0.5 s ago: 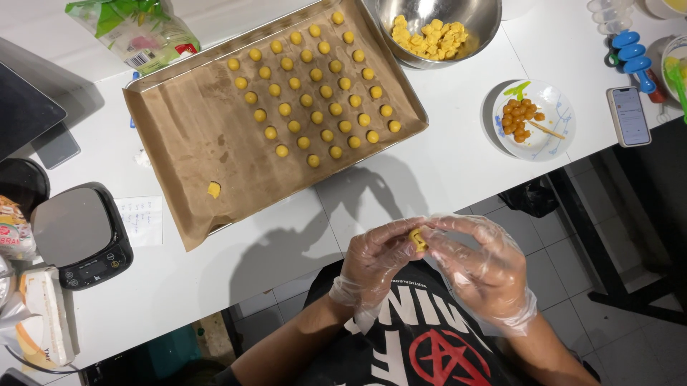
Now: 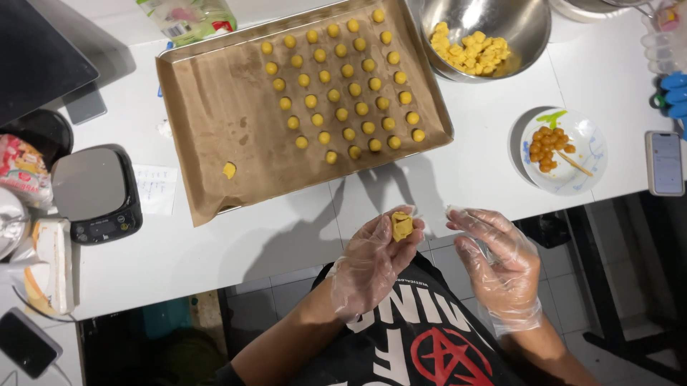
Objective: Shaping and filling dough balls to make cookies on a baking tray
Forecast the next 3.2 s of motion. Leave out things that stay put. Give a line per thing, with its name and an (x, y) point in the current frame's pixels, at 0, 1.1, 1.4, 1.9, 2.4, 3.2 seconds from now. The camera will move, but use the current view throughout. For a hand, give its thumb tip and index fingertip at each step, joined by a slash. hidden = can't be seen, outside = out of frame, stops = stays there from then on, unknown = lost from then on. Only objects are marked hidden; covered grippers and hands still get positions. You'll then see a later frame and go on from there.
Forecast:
yellow filled dough ball: (401, 225) (381, 213) (289, 233) (140, 274) (104, 262) (103, 271)
left hand: (387, 220)/(409, 212) (384, 222)/(364, 191) (306, 243)/(276, 215) (158, 278)/(130, 256) (125, 263)/(93, 240) (128, 273)/(118, 244)
right hand: (456, 239)/(457, 219) (418, 173)/(408, 168) (327, 175)/(321, 165) (208, 177)/(216, 168) (250, 166)/(252, 165) (103, 288)/(85, 283)

